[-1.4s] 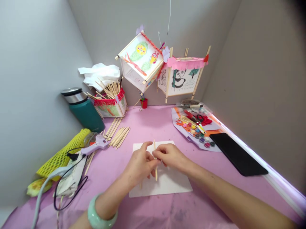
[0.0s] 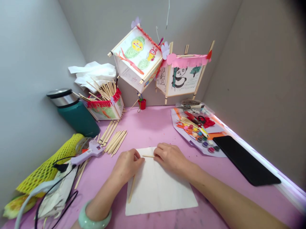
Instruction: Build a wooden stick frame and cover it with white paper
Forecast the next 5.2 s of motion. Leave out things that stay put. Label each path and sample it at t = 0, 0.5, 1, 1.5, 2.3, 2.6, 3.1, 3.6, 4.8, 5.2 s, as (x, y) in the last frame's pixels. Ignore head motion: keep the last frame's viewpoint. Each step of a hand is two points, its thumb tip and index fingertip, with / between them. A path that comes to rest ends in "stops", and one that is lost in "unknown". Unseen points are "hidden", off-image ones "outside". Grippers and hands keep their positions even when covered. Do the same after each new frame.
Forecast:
thin wooden stick: (134, 179) (130, 177) (119, 163) (112, 156) (141, 174) (141, 174) (137, 173) (133, 171) (141, 175) (140, 175)
left hand: (140, 159)/(139, 160) (130, 155)/(130, 159) (118, 148)/(116, 149) (114, 143)/(111, 144) (146, 156)/(143, 155) (145, 159)/(142, 157) (142, 159)/(142, 161) (138, 159)/(139, 160) (144, 159)/(144, 159) (142, 160)/(143, 156)
right hand: (155, 156)/(156, 158) (157, 154)/(157, 157) (164, 148)/(162, 151) (167, 200)/(158, 193) (162, 152)/(161, 156) (161, 154)/(161, 156) (161, 154)/(161, 156) (162, 153)/(161, 156) (159, 152)/(159, 155) (159, 153)/(159, 156)

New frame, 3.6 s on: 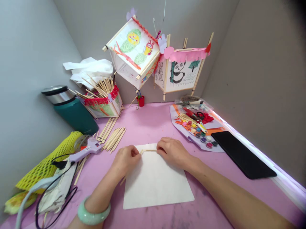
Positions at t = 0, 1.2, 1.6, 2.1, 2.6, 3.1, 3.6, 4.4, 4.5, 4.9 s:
thin wooden stick: (131, 167) (139, 171) stops
right hand: (160, 150)/(160, 152) (158, 148)/(158, 151) (157, 149)/(157, 152) (157, 148)/(156, 151) (156, 148)/(156, 151) (155, 147)/(155, 151) (157, 144)/(155, 146) (165, 147)/(163, 149) stops

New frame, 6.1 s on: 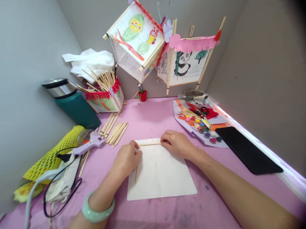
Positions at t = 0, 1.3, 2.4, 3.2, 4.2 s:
right hand: (164, 142)/(162, 144) (163, 141)/(163, 144) (163, 141)/(162, 144) (161, 141)/(161, 145) (173, 132)/(171, 135)

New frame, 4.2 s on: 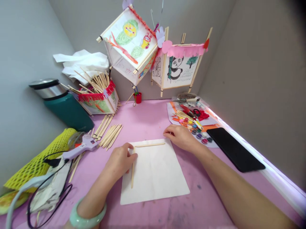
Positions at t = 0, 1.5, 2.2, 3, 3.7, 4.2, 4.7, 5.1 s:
thin wooden stick: hidden hidden (121, 135) (156, 181) (153, 185) stops
thin wooden stick: hidden hidden hidden hidden hidden hidden (140, 148) (169, 160)
left hand: (134, 155)/(134, 151) (130, 149)/(131, 147) (116, 142)/(117, 142) (127, 176)/(131, 174) (129, 190)/(132, 187) (109, 143)/(110, 143) (135, 152)/(135, 154) (162, 166)/(161, 172)
right hand: (167, 133)/(165, 136) (164, 138)/(162, 141) (164, 133)/(161, 135) (167, 178)/(165, 180) (164, 184)/(164, 187) (169, 177)/(165, 177) (170, 166)/(164, 165) (169, 156)/(170, 164)

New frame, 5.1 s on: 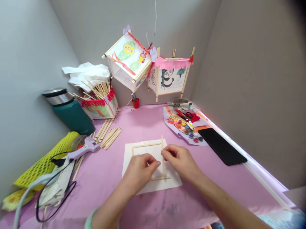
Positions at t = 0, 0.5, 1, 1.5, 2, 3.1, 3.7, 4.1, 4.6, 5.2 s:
left hand: (157, 160)/(156, 167) (141, 147)/(141, 149) (151, 179)/(155, 182) (150, 176)/(155, 182) (148, 158)/(149, 160) (149, 144)/(152, 145) stops

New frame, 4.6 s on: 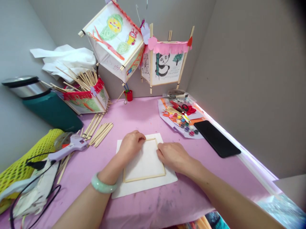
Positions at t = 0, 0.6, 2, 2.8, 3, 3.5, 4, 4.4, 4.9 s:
thin wooden stick: (124, 172) (124, 172) (124, 172) (124, 172) (124, 172) (125, 163) stops
thin wooden stick: (145, 178) (145, 178) (149, 178) (134, 182) stops
thin wooden stick: (161, 155) (161, 156) (160, 156) (150, 151) stops
left hand: (143, 139)/(146, 140) (143, 140)/(146, 140) (146, 173)/(151, 173) (117, 174)/(121, 172) (118, 174)/(123, 172) (118, 172)/(124, 170) (121, 171)/(126, 169) stops
right hand: (160, 149)/(161, 154) (160, 150)/(161, 154) (159, 150)/(161, 155) (141, 162)/(140, 164) (137, 170)/(137, 172) (133, 170)/(135, 172) (133, 171)/(133, 170) stops

